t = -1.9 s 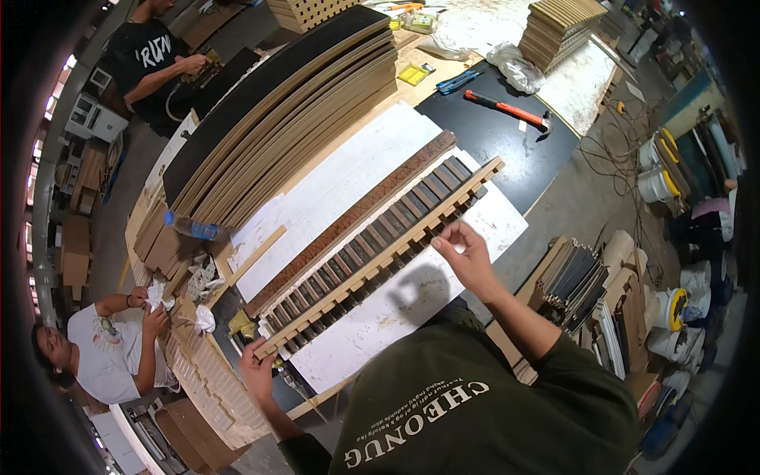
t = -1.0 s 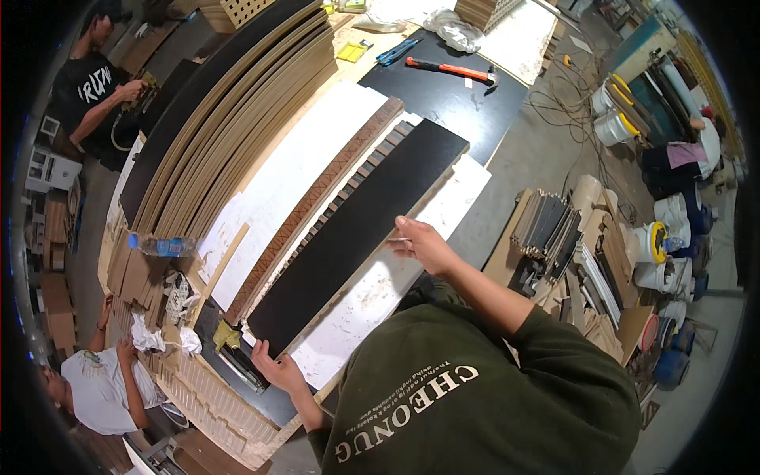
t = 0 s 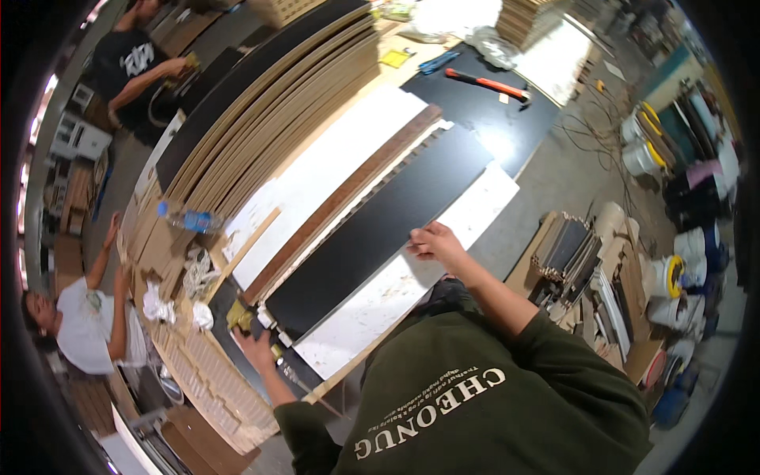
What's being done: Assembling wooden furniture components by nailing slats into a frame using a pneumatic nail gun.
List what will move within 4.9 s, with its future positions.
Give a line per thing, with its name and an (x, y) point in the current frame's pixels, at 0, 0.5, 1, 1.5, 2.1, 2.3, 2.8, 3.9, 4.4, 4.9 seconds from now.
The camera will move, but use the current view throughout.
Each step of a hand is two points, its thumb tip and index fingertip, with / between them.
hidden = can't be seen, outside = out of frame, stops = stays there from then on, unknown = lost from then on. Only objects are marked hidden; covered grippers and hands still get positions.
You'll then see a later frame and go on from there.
slatted wooden panel with black backing: (386, 226) (394, 208) (407, 205) (407, 205) (406, 208) (401, 209) (388, 236) (380, 214) (381, 211) (397, 195)
yellow pneumatic nail gun: (243, 323) (323, 308) (393, 242) (389, 237) (387, 238) (336, 277) (249, 333) stops
left hand: (262, 334)/(234, 327) (312, 331)/(311, 332) (380, 270)/(371, 267) (381, 266)/(371, 262) (385, 263)/(371, 264) (335, 298)/(328, 299) (259, 344)/(246, 344) (248, 315)/(253, 315) (246, 319)/(248, 321) (254, 285)/(263, 289)
right hand: (414, 229)/(417, 234) (410, 234)/(412, 237) (405, 239)/(404, 242) (406, 241)/(405, 242) (407, 243)/(406, 246) (414, 237)/(412, 244) (494, 158)/(499, 143) (475, 127)/(477, 120) (458, 152)/(481, 123) (465, 141)/(469, 127)

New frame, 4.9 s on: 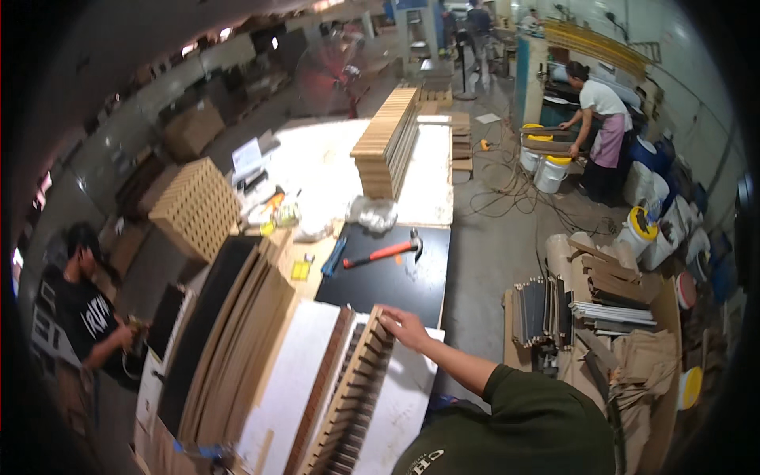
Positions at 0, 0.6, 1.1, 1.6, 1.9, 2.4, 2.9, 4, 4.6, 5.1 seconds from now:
slatted wooden panel with black backing: (350, 392) (361, 392) (347, 444) (328, 461) (322, 425) (400, 269) (422, 216) (422, 119) (401, 93) (393, 108)
left hand: outside outside outside outside outside (331, 398)/(328, 397) (398, 234)/(394, 242) (393, 206)/(378, 199) (363, 125)/(363, 135) (346, 146)/(347, 155)
right hand: (381, 322)/(380, 305) (410, 297)/(402, 296) (398, 360)/(370, 361) (366, 380)/(340, 381) (358, 371)/(332, 373) (419, 254)/(393, 261) (431, 233)/(406, 240) (411, 126)/(394, 115) (389, 102)/(395, 109) (385, 125)/(400, 125)

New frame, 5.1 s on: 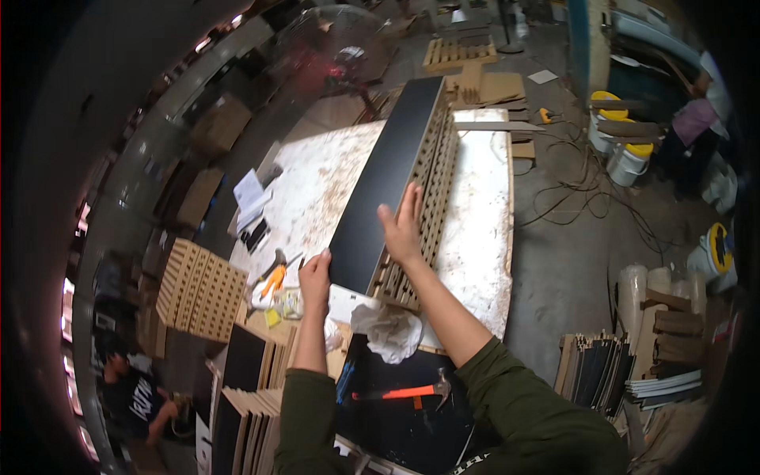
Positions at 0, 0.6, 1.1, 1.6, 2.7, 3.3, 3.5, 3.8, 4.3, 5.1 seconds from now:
slatted wooden panel with black backing: (386, 184) (373, 200) stops
left hand: (327, 250)/(334, 258) (370, 416)/(370, 407) outside outside outside outside outside outside outside outside
right hand: (381, 206)/(413, 185) (468, 334)/(463, 318) outside outside outside outside outside outside outside outside

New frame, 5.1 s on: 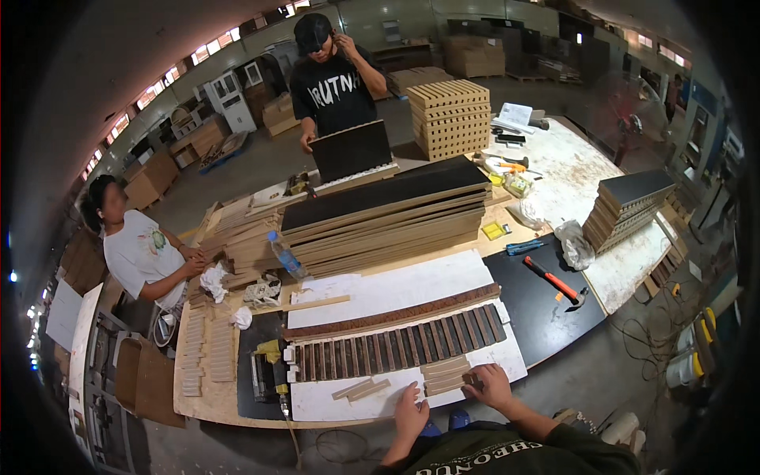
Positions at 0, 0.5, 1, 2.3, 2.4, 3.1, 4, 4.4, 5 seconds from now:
short wooden slat: (445, 388) (445, 392) (482, 365) (490, 321) stops
short wooden slat: (445, 382) (443, 386) (450, 391) (456, 381) (454, 383) (483, 341) (482, 333) stops
short wooden slat: (444, 376) (441, 378) (441, 378) (441, 378) (441, 378) (441, 378) (473, 377) (472, 345) (474, 326)
short wooden slat: (444, 370) (441, 369) (441, 369) (441, 369) (441, 369) (441, 369) (441, 369) (441, 369) (466, 346)
left hand: (426, 402)/(414, 383) (433, 405)/(422, 390) (440, 412)/(428, 406) (459, 388)/(448, 375) (452, 398)/(441, 386) (490, 359)/(480, 352) (474, 395)/(467, 385) (478, 364)/(469, 356) (476, 362)/(465, 353)
right hand: (466, 388)/(473, 373) (468, 390)/(469, 378) (489, 373)/(478, 362) (516, 347)/(512, 334) stops

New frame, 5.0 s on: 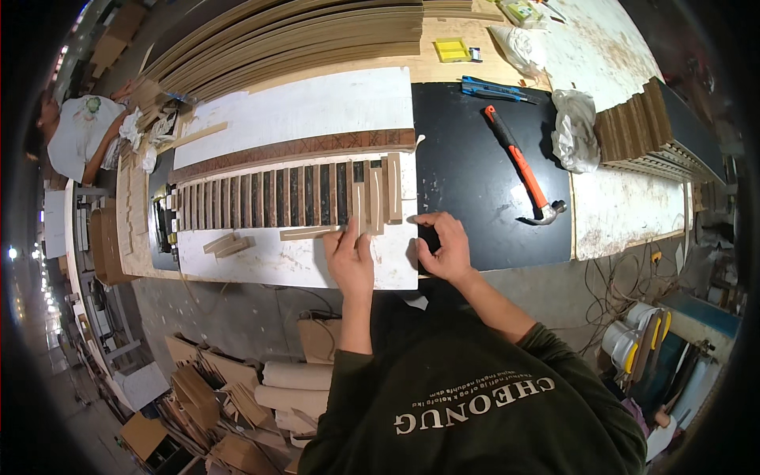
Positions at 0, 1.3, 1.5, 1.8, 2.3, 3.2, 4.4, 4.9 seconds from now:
short wooden slat: (376, 201) (376, 201) (376, 201) (376, 201) (376, 201) (378, 187) stops
short wooden slat: (359, 208) (361, 201) (361, 201) (361, 201) (360, 198) (360, 185) stops
short wooden slat: (309, 233) (343, 211) (344, 195) (340, 180) (344, 185) stops
short wooden slat: (234, 247) (234, 247) (234, 247) (234, 247) (234, 247) (234, 247) (256, 248) (329, 224)
left hand: (366, 236)/(353, 219) (349, 240)/(338, 227) (349, 224)/(339, 210) (349, 205)/(333, 190) (358, 232)/(316, 194) (376, 220)/(307, 181) (256, 273)/(249, 259) (335, 252)/(326, 237)

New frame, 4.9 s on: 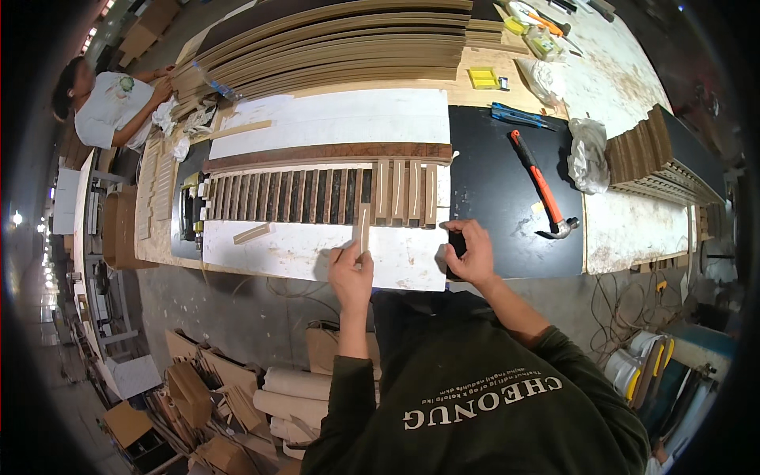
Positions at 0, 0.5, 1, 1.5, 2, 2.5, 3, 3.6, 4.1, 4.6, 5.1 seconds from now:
short wooden slat: (363, 226) (366, 192) stops
short wooden slat: (252, 233) (252, 233) (267, 255) (348, 217) (349, 191) stops
small bunch of wooden slats: hidden hidden hidden hidden hidden hidden (161, 213) (170, 219) (165, 229) (180, 228) (241, 236)
short wooden slat: hidden hidden hidden hidden hidden hidden (159, 206) (159, 206) (159, 206) (173, 213) (207, 214)
left hand: (364, 255)/(357, 240) (350, 213)/(347, 202) (259, 271)/(258, 266) (346, 241)/(339, 229) (348, 212)/(340, 201) (338, 216)/(320, 197) (174, 231)/(165, 229) (175, 231)/(161, 216) (174, 246)/(169, 232) (175, 227)/(174, 218) (215, 237)/(212, 226)
right hand: (449, 247)/(450, 228) (453, 247)/(451, 226) (449, 248)/(452, 225) (448, 250)/(449, 227) (445, 251)/(449, 226) (427, 221)/(446, 210) (383, 187)/(391, 174) (183, 230)/(181, 220) (173, 230)/(175, 227) (193, 213)/(189, 215) (265, 228)/(254, 217)

